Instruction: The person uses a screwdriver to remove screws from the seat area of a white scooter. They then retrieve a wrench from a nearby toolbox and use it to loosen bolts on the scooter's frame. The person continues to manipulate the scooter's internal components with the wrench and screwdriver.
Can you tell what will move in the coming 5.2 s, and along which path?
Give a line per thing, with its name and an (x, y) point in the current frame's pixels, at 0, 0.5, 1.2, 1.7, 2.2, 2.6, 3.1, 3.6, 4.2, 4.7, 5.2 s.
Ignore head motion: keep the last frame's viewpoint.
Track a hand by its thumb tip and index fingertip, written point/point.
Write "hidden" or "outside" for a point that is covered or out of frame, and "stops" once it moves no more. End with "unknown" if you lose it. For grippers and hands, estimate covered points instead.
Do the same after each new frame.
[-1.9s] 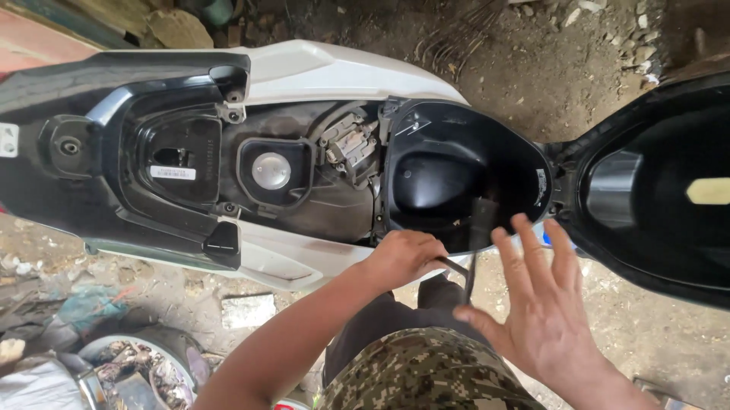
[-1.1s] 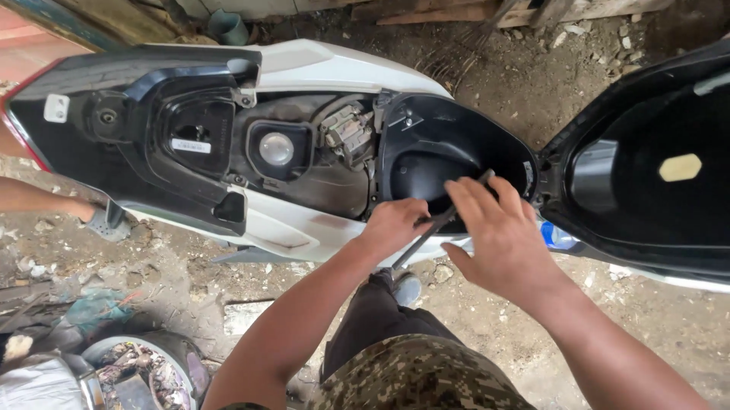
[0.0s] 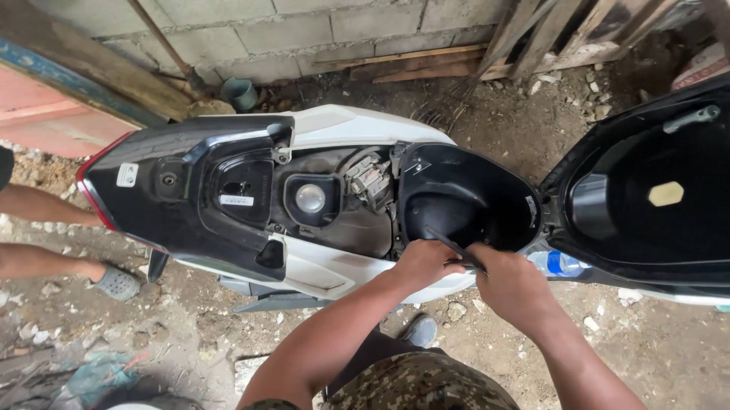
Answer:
black T-handle socket wrench: (463, 257) (468, 256) (476, 256) (456, 261) (464, 264) (455, 236) (476, 258) (471, 251) (473, 262) (482, 254) (496, 267)
left hand: (471, 265)/(458, 259) (459, 257)/(455, 259) (467, 263)/(459, 258) (467, 260)/(461, 256) (462, 259)/(458, 254) (466, 268)/(441, 263) (462, 268)/(458, 262) (458, 265)/(453, 254) (458, 265)/(468, 259) (469, 260)/(472, 254) (435, 242)/(440, 247)
right hand: (474, 270)/(478, 253) (467, 263)/(526, 212) (487, 266)/(511, 223) (486, 252)/(465, 253) (461, 255)/(496, 211) (467, 272)/(437, 243) (461, 258)/(524, 221) (489, 250)/(492, 216) (508, 261)/(488, 246) (485, 283)/(489, 264) (464, 252)/(463, 250)

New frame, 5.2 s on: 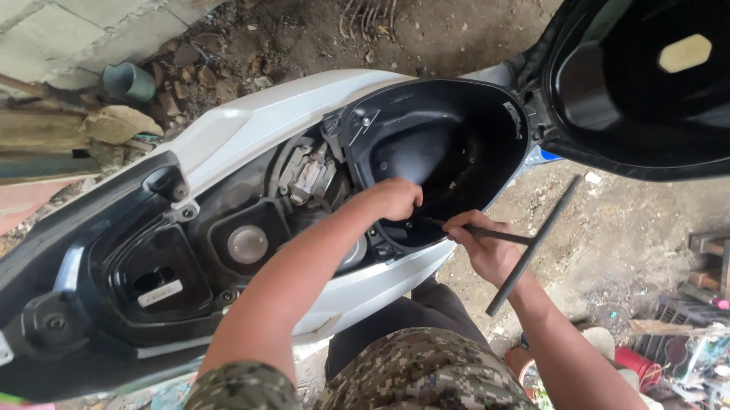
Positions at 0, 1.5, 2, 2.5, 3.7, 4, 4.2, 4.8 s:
black T-handle socket wrench: (488, 233) (648, 182) (650, 165) (655, 161) (666, 211) (723, 320) outside outside
small silver bolts: hidden hidden hidden (409, 131) (476, 151) (516, 194) (516, 236) hidden
left hand: (413, 206)/(421, 207) (358, 137)/(363, 135) (361, 131)/(363, 130) (411, 134)/(402, 136) (469, 136)/(490, 140) (515, 177)/(535, 187) (526, 245)/(530, 244) (720, 254)/(728, 256)
right hand: (447, 227)/(445, 225) (571, 197)/(565, 198) (575, 188)/(571, 185) (580, 188)/(573, 190) (616, 228)/(594, 232) (654, 300)/(638, 295) (694, 322)/(676, 316) outside

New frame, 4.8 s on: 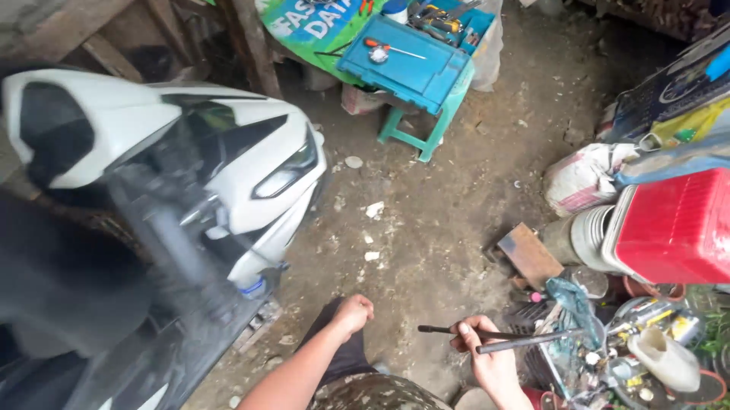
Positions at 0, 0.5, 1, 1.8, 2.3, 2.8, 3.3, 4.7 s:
black T-handle socket wrench: (497, 336) (556, 199) (483, 34) (393, 30) (393, 30) hidden hidden hidden
orange and black screwdriver: (390, 49) (390, 49) (390, 49) (390, 65) (403, 17) (379, 284) outside outside
left hand: (365, 314)/(372, 312) (391, 188)/(395, 188) (362, 93)/(360, 92) (375, 160)/(371, 166) (388, 228)/(386, 233) (407, 336)/(401, 352) outside outside
right hand: (461, 326)/(457, 333) (537, 217)/(533, 222) (477, 62)/(483, 72) (401, 72)/(403, 68) (405, 15)/(403, 0) (387, 277)/(374, 275) outside outside

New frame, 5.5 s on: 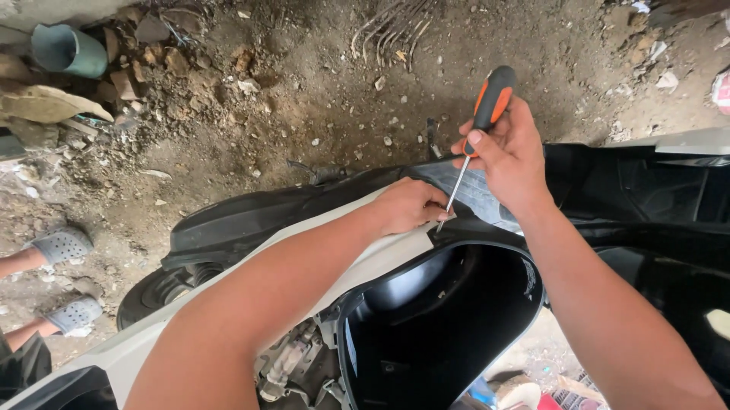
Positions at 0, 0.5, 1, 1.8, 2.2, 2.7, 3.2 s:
orange and black screwdriver: (473, 141) (482, 157) (481, 158) (495, 176) (484, 172) (480, 176) (484, 170)
right hand: (471, 133)/(487, 102) (481, 152)/(498, 125) (495, 153)/(506, 100) (507, 145)/(502, 137) (500, 105)/(505, 107) (488, 113)/(491, 113) (480, 120)/(490, 105)

